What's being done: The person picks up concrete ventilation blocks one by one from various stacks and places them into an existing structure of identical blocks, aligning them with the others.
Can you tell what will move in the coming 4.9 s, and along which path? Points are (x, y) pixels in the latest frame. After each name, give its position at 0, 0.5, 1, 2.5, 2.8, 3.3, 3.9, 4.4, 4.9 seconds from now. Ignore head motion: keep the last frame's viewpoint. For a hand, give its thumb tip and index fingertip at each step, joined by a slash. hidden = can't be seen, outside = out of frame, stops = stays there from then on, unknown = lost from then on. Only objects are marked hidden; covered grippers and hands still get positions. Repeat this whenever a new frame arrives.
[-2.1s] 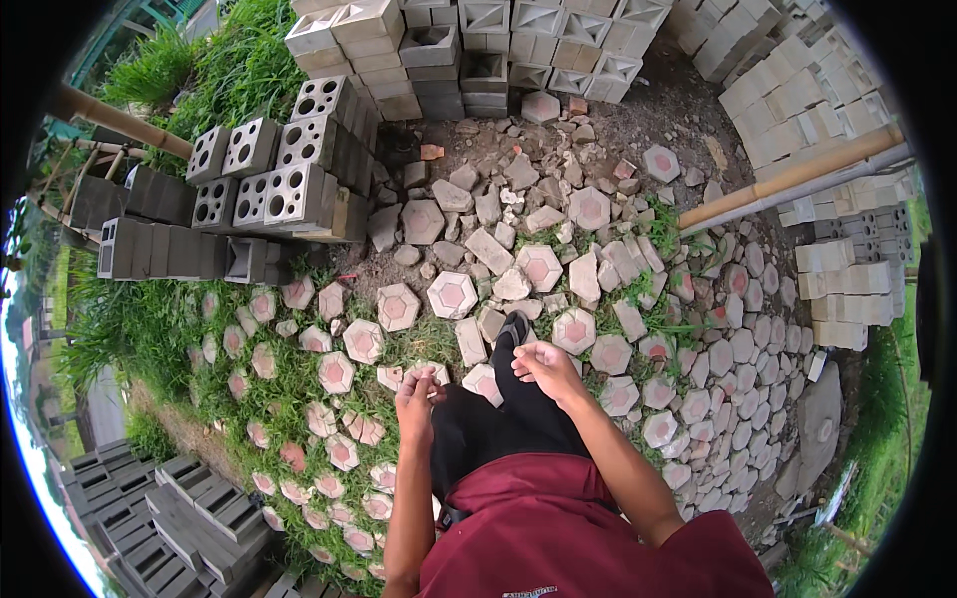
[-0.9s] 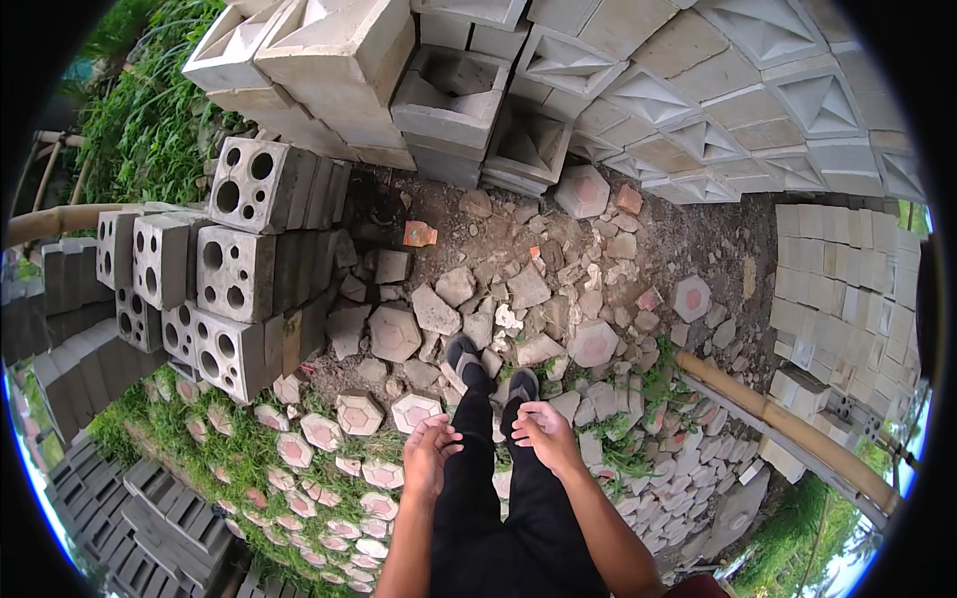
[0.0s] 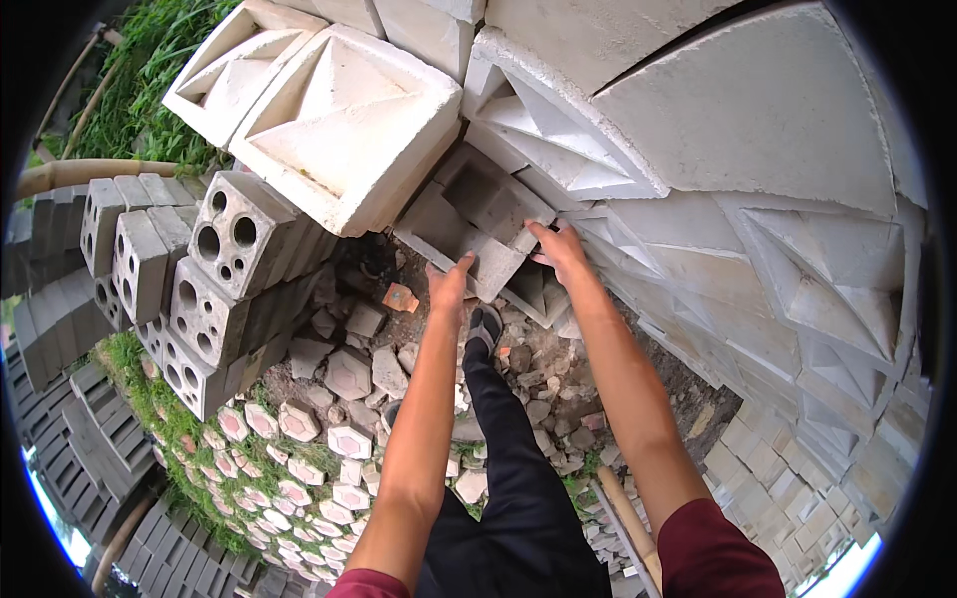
light grey square concrete ventilation block: (474, 220) (472, 224) (473, 281) (244, 302) (222, 258) (220, 245) (207, 241) stops
left hand: (470, 256)/(444, 254) (466, 271)/(446, 257) (448, 345)/(433, 325) (239, 340)/(247, 333) (215, 289)/(215, 279) (211, 275)/(211, 268) (196, 283)/(189, 285) (378, 313)/(363, 293) (439, 241)/(407, 241)
right hand: (530, 223)/(544, 220) (528, 232)/(536, 220) (545, 289)/(554, 255) (303, 294)/(317, 248) (263, 258)/(290, 224) (249, 245)/(278, 217) (252, 225)/(278, 215) (465, 302)/(464, 303) (498, 263)/(522, 260)

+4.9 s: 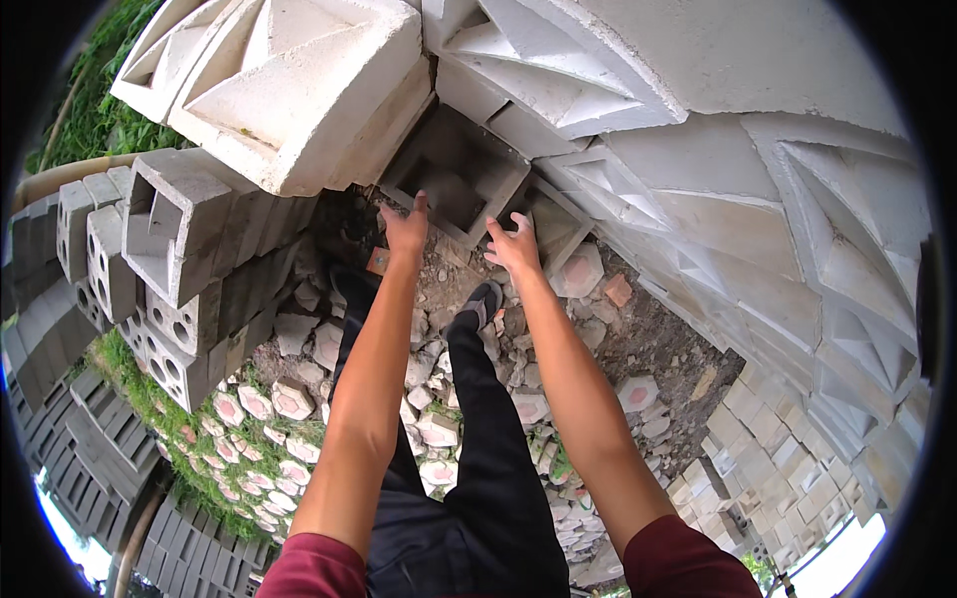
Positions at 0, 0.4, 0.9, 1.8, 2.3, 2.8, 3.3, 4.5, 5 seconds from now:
dirty grey square concrete ventilation block: (453, 175) (457, 178) (451, 245) (388, 441) (309, 521) outside outside outside outside
left hand: (421, 199)/(387, 202) (427, 196)/(404, 194) (396, 285)/(402, 278) (366, 415)/(387, 404) (313, 500)/(325, 489) outside outside outside outside
right hand: (487, 220)/(514, 216) (477, 217)/(504, 204) (497, 277)/(504, 251) (461, 367)/(453, 358) (328, 466)/(334, 453) (262, 585)/(281, 576) (250, 595)/(262, 584) outside outside

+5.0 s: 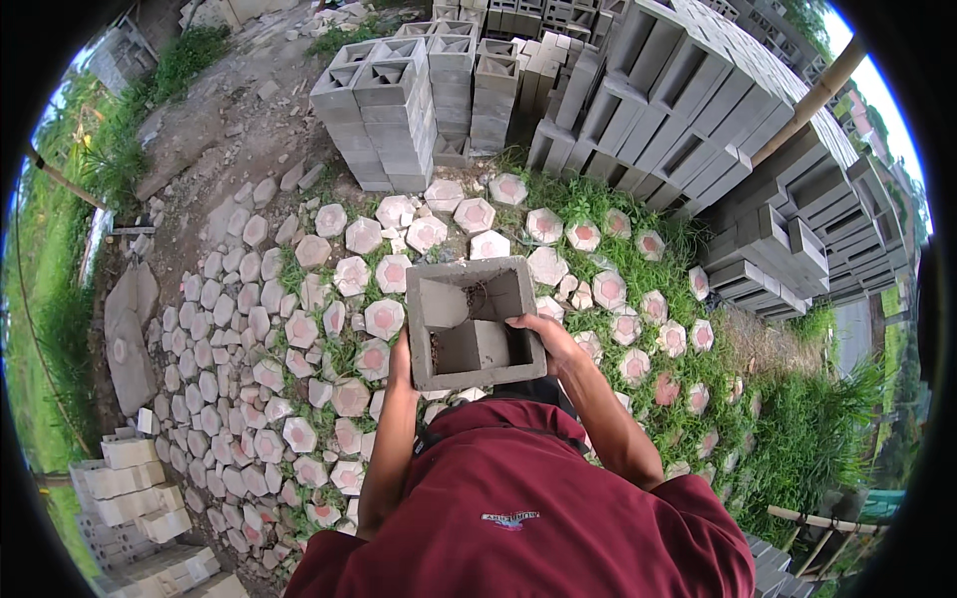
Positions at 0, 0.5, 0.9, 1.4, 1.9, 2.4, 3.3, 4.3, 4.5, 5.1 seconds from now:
dirty grey square concrete ventilation block: (476, 323) (499, 166) (498, 121) (471, 94) (463, 94) (459, 139) (451, 143) stops
left hand: (406, 321)/(427, 316) (434, 185)/(453, 186) (443, 131)/(460, 139) (432, 115)/(439, 123) (425, 122)/(445, 129) (437, 155)/(443, 151) (432, 158)/(436, 152) (443, 166)/(443, 159) (441, 162)/(442, 156) (435, 160)/(438, 155)
right hand: (515, 319)/(505, 318) (532, 178)/(524, 182) (529, 140)/(520, 144) (501, 105)/(500, 112) (488, 114)/(489, 119) (477, 153)/(479, 156) (463, 152)/(465, 156) stops

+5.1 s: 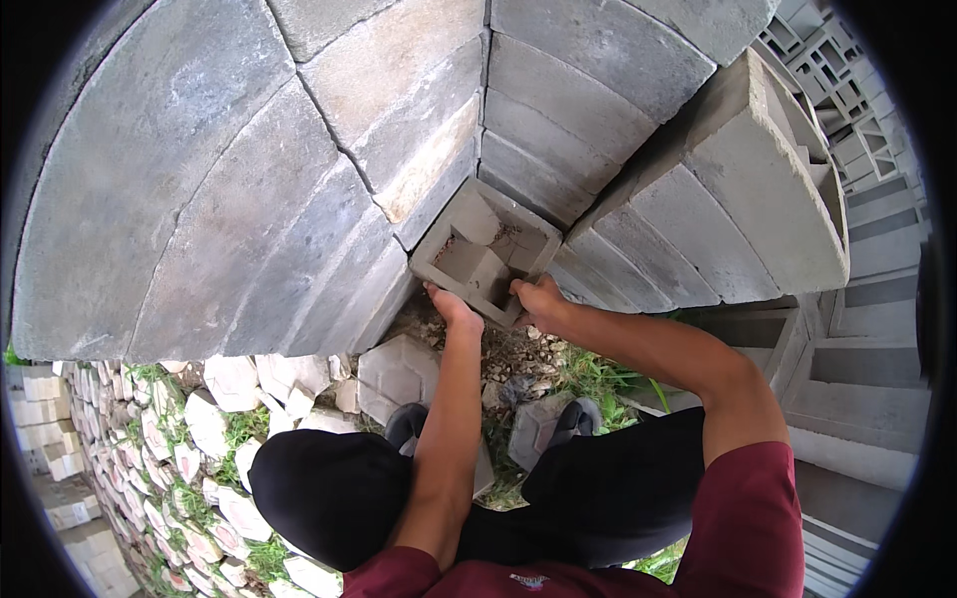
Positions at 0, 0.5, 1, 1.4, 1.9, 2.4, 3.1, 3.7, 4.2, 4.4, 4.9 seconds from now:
left hand: (427, 276)/(446, 256) (429, 279)/(448, 259) (435, 265)/(452, 247) (431, 267)/(446, 247) (455, 278)/(472, 262) (451, 292)/(466, 278) (571, 274)/(565, 254) (595, 258)/(565, 234) stops
right hand: (510, 282)/(513, 281) (515, 283)/(522, 281) (514, 275)/(521, 276) (506, 283)/(514, 278) (507, 297)/(522, 281) (545, 352)/(553, 348) (616, 328)/(623, 325) (645, 310)/(650, 294) (648, 308)/(642, 288) stops

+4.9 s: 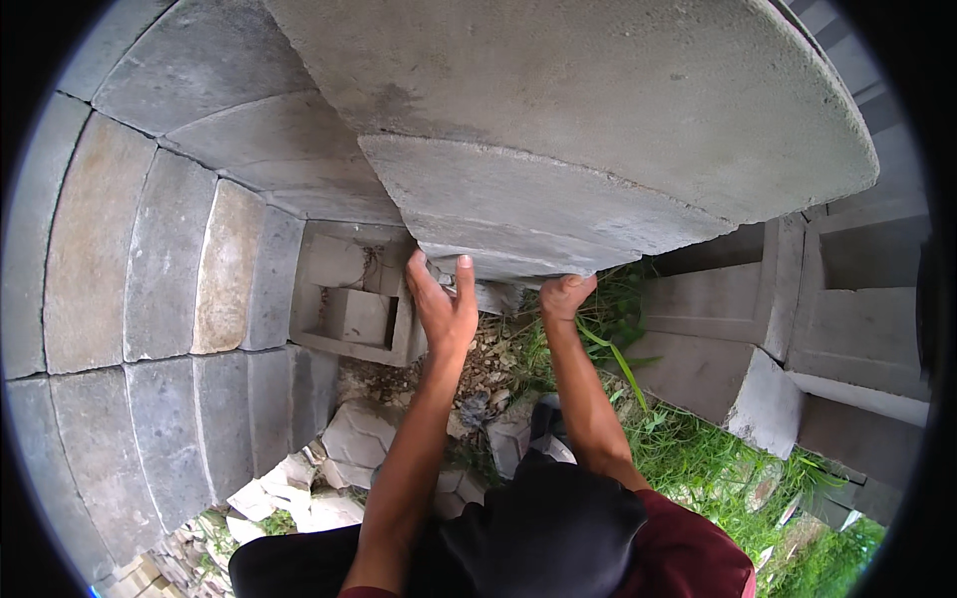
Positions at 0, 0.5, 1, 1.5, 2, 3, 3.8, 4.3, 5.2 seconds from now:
left hand: (466, 261)/(425, 248) (451, 292)/(435, 278) (432, 264)/(461, 260) (434, 265)/(471, 256) (441, 299)/(440, 275) (480, 284)/(427, 257) (423, 264)/(407, 230) (453, 255)/(420, 225) unknown
right hand: (570, 267)/(565, 244) (563, 286)/(589, 236) (566, 263)/(586, 235) (565, 265)/(581, 242) (577, 277)/(584, 249) (595, 279)/(583, 260) (642, 271)/(633, 252) (589, 272)/(580, 263) (888, 198)/(810, 245)

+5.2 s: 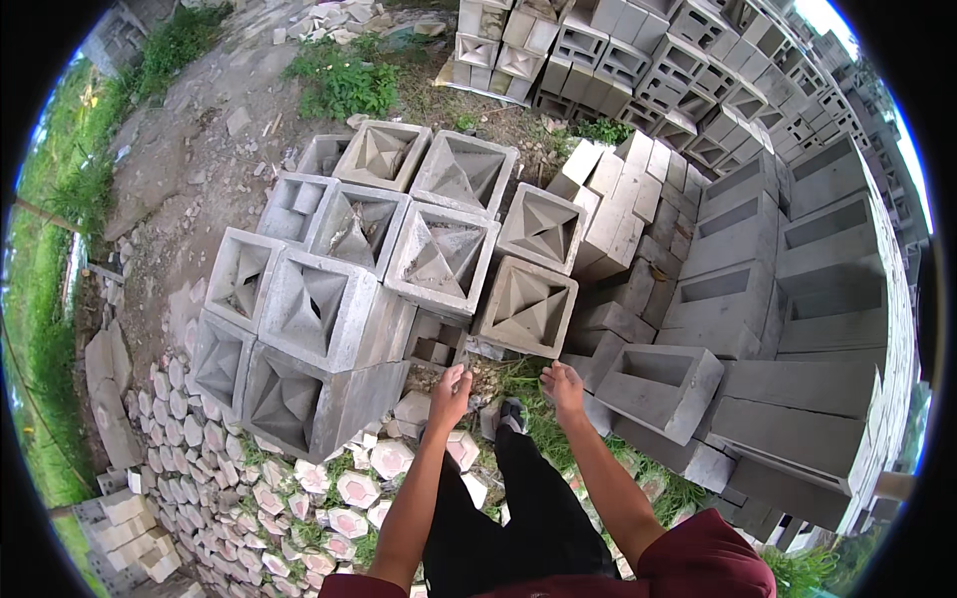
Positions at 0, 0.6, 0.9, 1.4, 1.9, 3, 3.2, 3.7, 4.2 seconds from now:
left hand: (466, 372)/(460, 363) (385, 511)/(386, 501) (344, 582)/(342, 571) outside outside outside outside outside outside
right hand: (555, 358)/(549, 361) (458, 446)/(461, 450) (342, 528)/(348, 520) outside outside outside outside outside outside

